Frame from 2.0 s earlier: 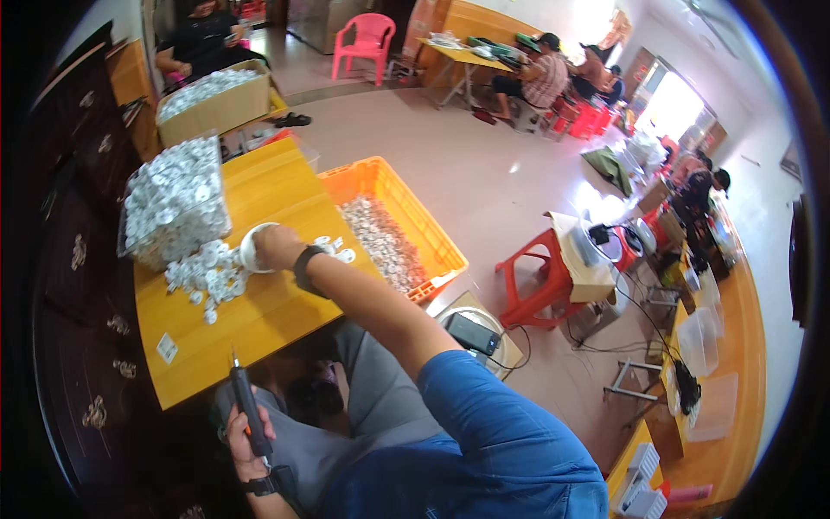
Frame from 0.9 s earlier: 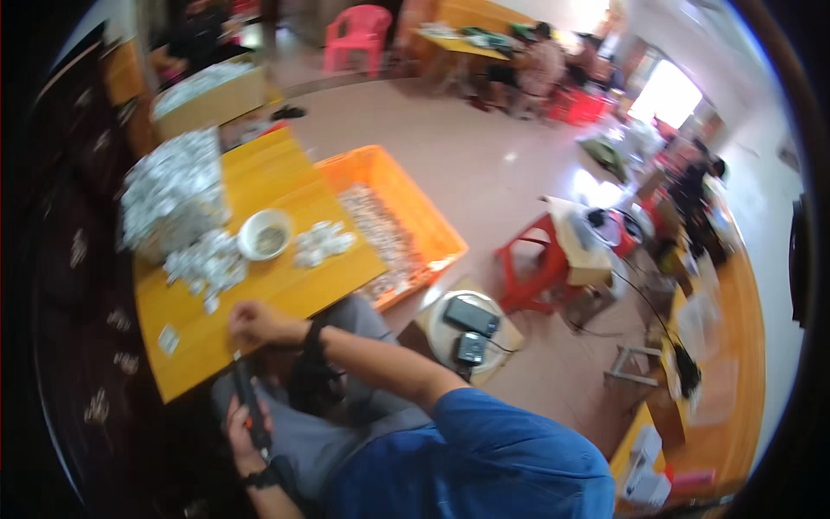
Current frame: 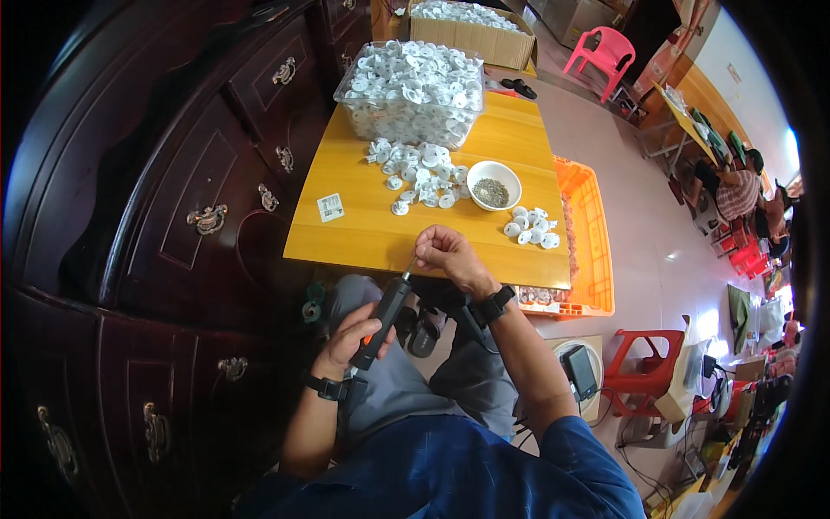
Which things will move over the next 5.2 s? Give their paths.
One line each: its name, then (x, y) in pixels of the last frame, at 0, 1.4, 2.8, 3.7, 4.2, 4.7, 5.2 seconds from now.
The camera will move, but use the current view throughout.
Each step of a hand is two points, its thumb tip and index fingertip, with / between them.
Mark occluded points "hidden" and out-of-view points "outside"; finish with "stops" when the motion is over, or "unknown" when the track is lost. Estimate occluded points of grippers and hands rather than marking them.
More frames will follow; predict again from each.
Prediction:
small round white plastic part: hidden (436, 224) (421, 239) (419, 241) stops
right hand: (418, 247)/(418, 246) (432, 225)/(432, 219) (418, 241)/(414, 233) (417, 245)/(413, 235) stops

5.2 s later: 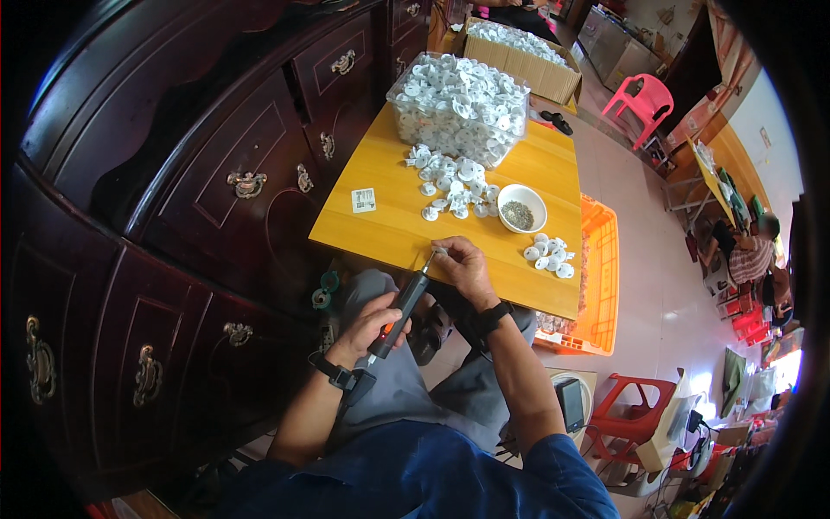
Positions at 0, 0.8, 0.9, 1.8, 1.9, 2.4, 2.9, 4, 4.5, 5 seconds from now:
black electric screwdriver: (399, 314) (400, 311) (401, 311) (404, 306) (405, 304) (387, 300) (383, 297) (368, 297) (372, 297) (382, 305)
small round white plastic part: (440, 252) (439, 250) (440, 250) (441, 245) (446, 242) (530, 253) hidden hidden hidden hidden
left hand: (398, 312)/(408, 312) (400, 311)/(410, 310) (401, 311)/(411, 310) (405, 304)/(416, 294) (405, 302)/(417, 292) (393, 305)/(398, 291) (385, 300)/(393, 289) (371, 301)/(376, 293) (375, 299)/(380, 293) (381, 304)/(391, 298)
right hand: (435, 257)/(434, 245) (435, 254)/(434, 244) (435, 254)/(434, 243) (438, 247)/(435, 238) (443, 245)/(440, 236) (514, 267)/(513, 260) (551, 242)/(549, 230) (510, 212)/(515, 211) (507, 205)/(509, 203) (433, 236)/(431, 236)

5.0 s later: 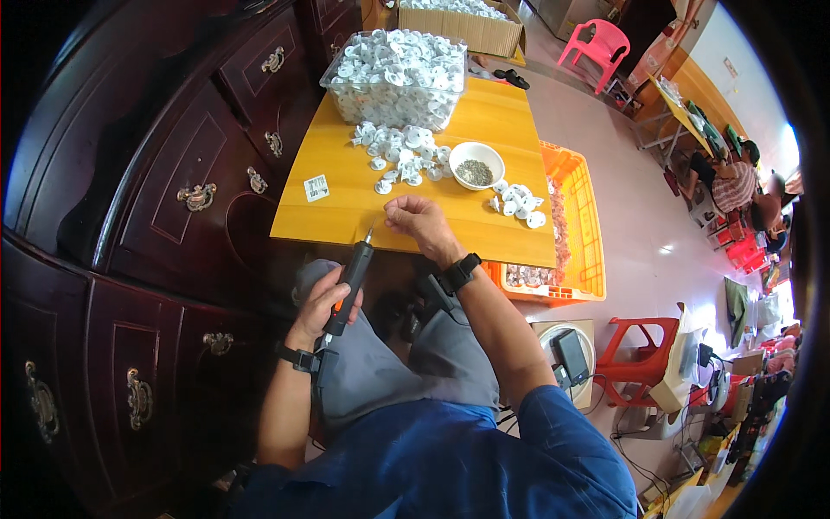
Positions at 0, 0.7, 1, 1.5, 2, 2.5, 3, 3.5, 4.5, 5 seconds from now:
small round white plastic part: (383, 187) (383, 187) (383, 187) (383, 187) (382, 187) (399, 202) (400, 209) (397, 211) stops
left hand: (347, 286)/(357, 278) (338, 285)/(350, 277) (345, 286)/(356, 276) (344, 285)/(355, 281) (335, 284)/(347, 278) (350, 282)/(359, 280) (361, 283)/(369, 281) (365, 279)/(373, 277) (360, 284)/(373, 277) (361, 286)/(373, 277)
right hand: (388, 208)/(386, 209) (366, 217)/(367, 211) (371, 215)/(371, 211) (378, 210)/(377, 204) (381, 199)/(387, 187) (395, 202)/(398, 198) (396, 209)/(393, 204) (392, 213)/(391, 209) (392, 219)/(390, 213) (391, 222)/(389, 214)

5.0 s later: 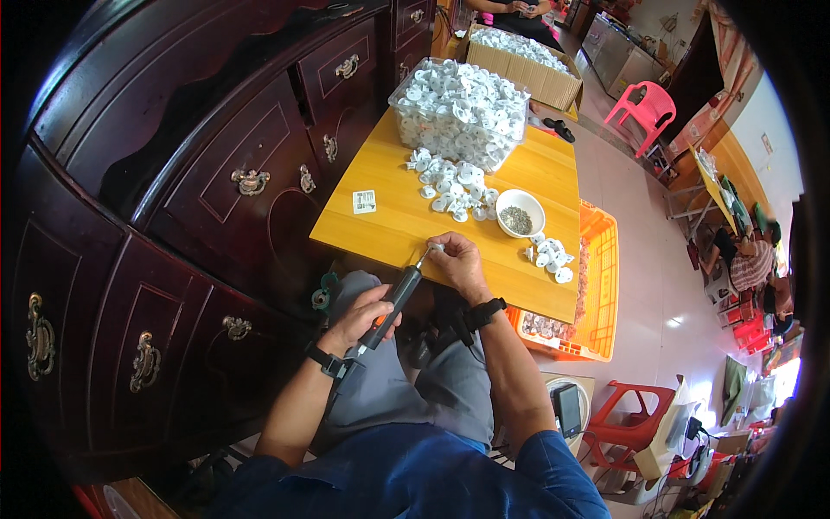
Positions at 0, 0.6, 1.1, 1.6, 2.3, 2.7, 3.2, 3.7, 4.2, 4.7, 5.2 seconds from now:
small round white plastic part: (436, 247) (435, 248) (435, 248) (432, 248) (504, 257) (543, 262) hidden hidden hidden hidden hidden
right hand: (429, 250)/(429, 243) (429, 249)/(430, 244) (429, 251)/(429, 246) (425, 251)/(427, 245) (466, 259)/(465, 253) (538, 267)/(548, 252) (519, 218)/(519, 217) (507, 219)/(512, 218) (516, 216)/(517, 213) (461, 235)/(459, 235) (432, 245)/(430, 242)

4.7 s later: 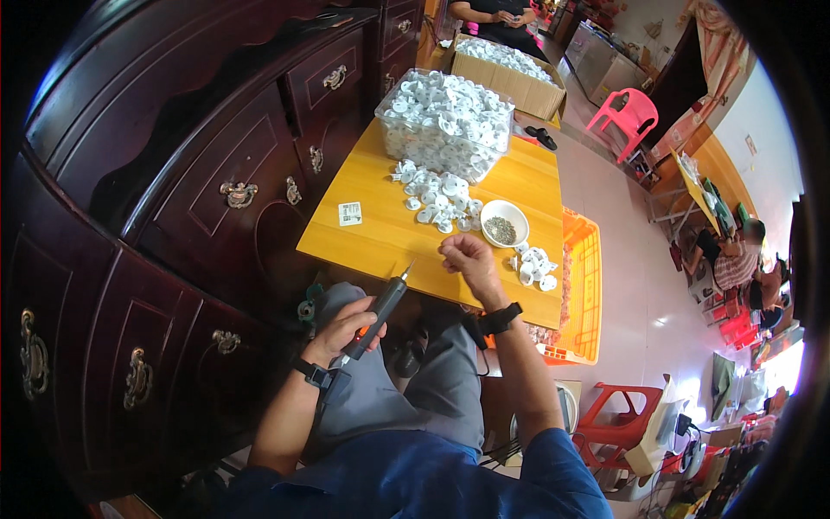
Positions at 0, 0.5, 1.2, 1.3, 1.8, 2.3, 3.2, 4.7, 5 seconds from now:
right hand: (448, 246)/(445, 246) (419, 256)/(417, 253) (420, 256)/(419, 250) (420, 255)/(419, 250) (422, 259)/(421, 251) (422, 257)/(419, 258) (422, 253)/(416, 252) (446, 245)/(447, 237) (446, 251)/(448, 243)

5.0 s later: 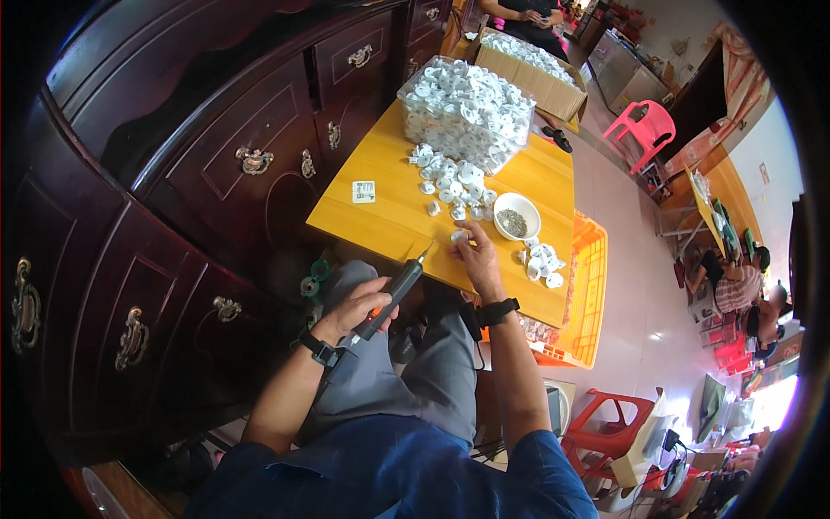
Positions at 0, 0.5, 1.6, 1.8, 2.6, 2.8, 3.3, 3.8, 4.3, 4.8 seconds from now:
small round white plastic part: (459, 237) (452, 242) (445, 248) (445, 248) (443, 250) (443, 249) (442, 249) (434, 246) stops
right hand: (455, 238)/(458, 230) (446, 244)/(443, 235) (438, 250)/(438, 242) (437, 251)/(437, 243) (436, 251)/(435, 244) (435, 251)/(434, 245) (435, 251)/(435, 245) (431, 249)/(432, 243) stops

